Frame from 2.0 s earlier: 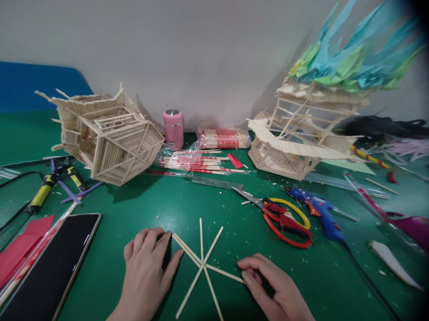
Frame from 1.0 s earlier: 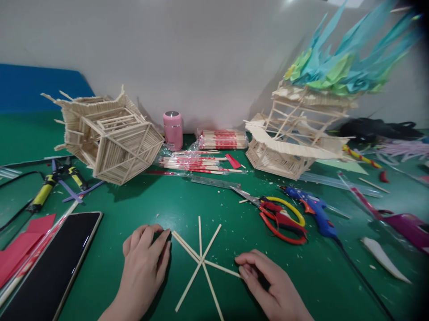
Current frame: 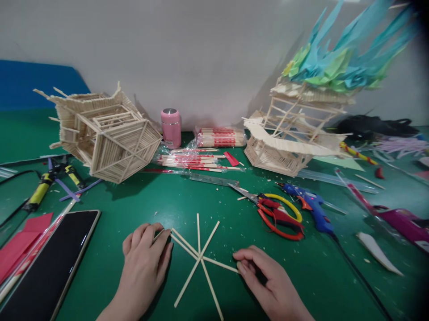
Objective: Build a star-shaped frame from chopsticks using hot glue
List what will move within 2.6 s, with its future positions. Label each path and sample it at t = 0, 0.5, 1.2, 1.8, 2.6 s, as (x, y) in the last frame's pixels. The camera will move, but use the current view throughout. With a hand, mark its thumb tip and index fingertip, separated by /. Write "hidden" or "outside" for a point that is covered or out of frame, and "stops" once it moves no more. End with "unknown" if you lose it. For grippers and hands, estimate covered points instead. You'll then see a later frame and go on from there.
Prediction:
short wooden chopstick piece: (184, 246) (180, 255) (179, 263) stops
left hand: (167, 243)/(171, 233) (164, 253)/(166, 252) (162, 262)/(165, 273) (165, 265)/(172, 269) (157, 271)/(161, 262)
right hand: (240, 262)/(234, 263) (240, 262)/(235, 264) (240, 263)/(234, 264) (240, 264)/(234, 264) (256, 235)/(251, 230)

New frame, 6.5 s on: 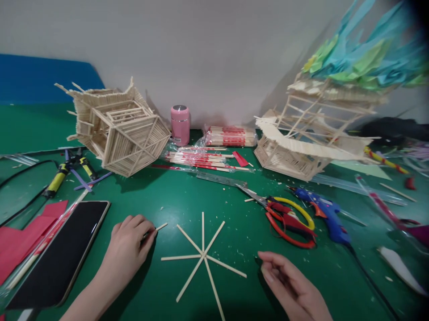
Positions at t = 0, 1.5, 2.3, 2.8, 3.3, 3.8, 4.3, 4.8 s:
short wooden chopstick piece: (181, 258) (181, 258) (181, 258) (181, 258) (181, 258) (190, 257) (193, 257) hidden
right hand: (262, 269)/(258, 258) (244, 247)/(232, 234) (231, 235)/(221, 224) (230, 235)/(221, 223) (232, 251)/(227, 251) (219, 282)/(222, 288) (220, 278)/(218, 287) (220, 276)/(220, 284)

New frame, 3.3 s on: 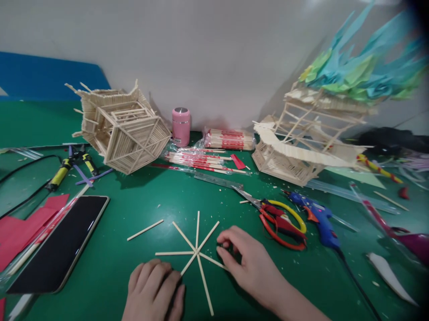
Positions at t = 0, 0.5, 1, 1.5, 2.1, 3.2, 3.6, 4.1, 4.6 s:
short wooden chopstick piece: (175, 253) (184, 253) (186, 253) hidden hidden hidden hidden hidden hidden
left hand: (178, 279)/(184, 274) (191, 264)/(198, 249) (191, 265)/(199, 250) (192, 266)/(199, 250) (193, 260)/(197, 254) (194, 258)/(198, 261) stops
right hand: (224, 248)/(219, 248) (210, 277)/(212, 283) (211, 274)/(209, 282) (211, 271)/(211, 279) (208, 256)/(208, 261) (205, 252)/(206, 261) stops

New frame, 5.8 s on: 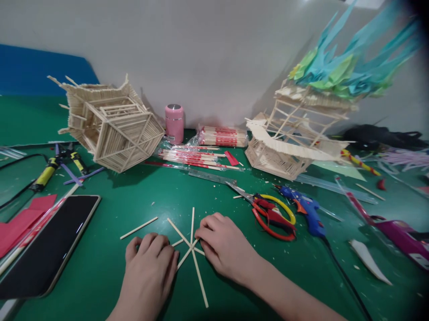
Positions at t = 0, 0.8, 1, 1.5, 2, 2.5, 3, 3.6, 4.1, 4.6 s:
star-shaped chopstick frame: (192, 247) (192, 247) (192, 247) (199, 253) (197, 252) stops
short wooden chopstick piece: (174, 245) (165, 255) (165, 254) (164, 256) (167, 254) (170, 253) (177, 256) (180, 255) (178, 255) (177, 257)
left hand: (175, 253)/(175, 258) (189, 251)/(190, 258) (189, 250)/(191, 257) (198, 258)/(199, 266) (193, 256)/(191, 264) (164, 255)/(166, 258) (171, 256)/(174, 264) (173, 254)/(178, 261) (176, 255)/(179, 256) (171, 253)/(176, 249)
right hand: (203, 240)/(198, 242) (198, 245)/(195, 244) (197, 246)/(195, 244) (207, 253)/(204, 252) (224, 242)/(216, 242) (225, 271)/(218, 265) (221, 259)/(218, 267) (221, 256)/(216, 258) (286, 211)/(285, 207) (304, 215)/(304, 211)

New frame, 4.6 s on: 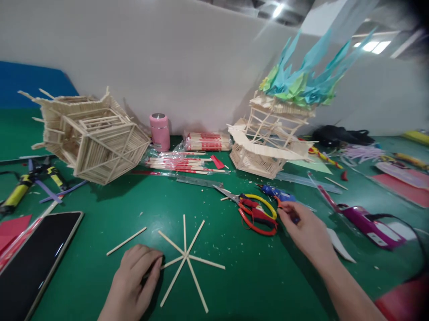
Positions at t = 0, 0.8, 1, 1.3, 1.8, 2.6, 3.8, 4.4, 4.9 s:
short wooden chopstick piece: (167, 265) (163, 266) (163, 266) (164, 265) (169, 277) (169, 281) (171, 277) (168, 276) (166, 275)
left hand: (161, 262)/(166, 257) (155, 266)/(164, 262) (142, 271)/(150, 265) (144, 283)/(148, 273) (159, 294)/(163, 299) (155, 308)/(167, 283) (157, 303)/(164, 292) unknown
right hand: (283, 210)/(283, 206) (283, 208)/(294, 207) (283, 209)/(293, 207) (291, 208)/(299, 203) (249, 219)/(251, 208) (213, 270)/(208, 254) (214, 272)/(208, 260) (216, 254)/(208, 237) (211, 236)/(202, 225)

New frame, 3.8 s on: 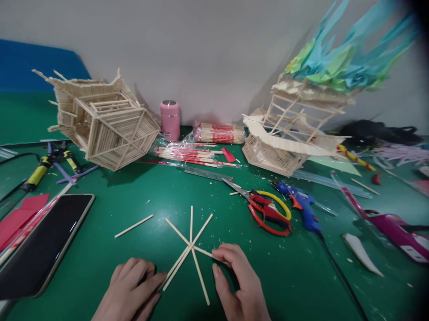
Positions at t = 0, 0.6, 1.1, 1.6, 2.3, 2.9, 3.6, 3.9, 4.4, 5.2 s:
star-shaped chopstick frame: (192, 246) (192, 245) (190, 251) (184, 260) (185, 261) (185, 261) (177, 265) stops
short wooden chopstick piece: (175, 266) (173, 265) (171, 264) (160, 258) (159, 258) stops
right hand: (220, 267)/(214, 254) (222, 249)/(215, 231) (217, 230)/(209, 219) (219, 249)/(214, 241) (227, 253)/(221, 233) (208, 254)/(205, 257) (201, 262)/(200, 270) (199, 261)/(198, 270) (199, 260)/(197, 270) (200, 262)/(197, 266)

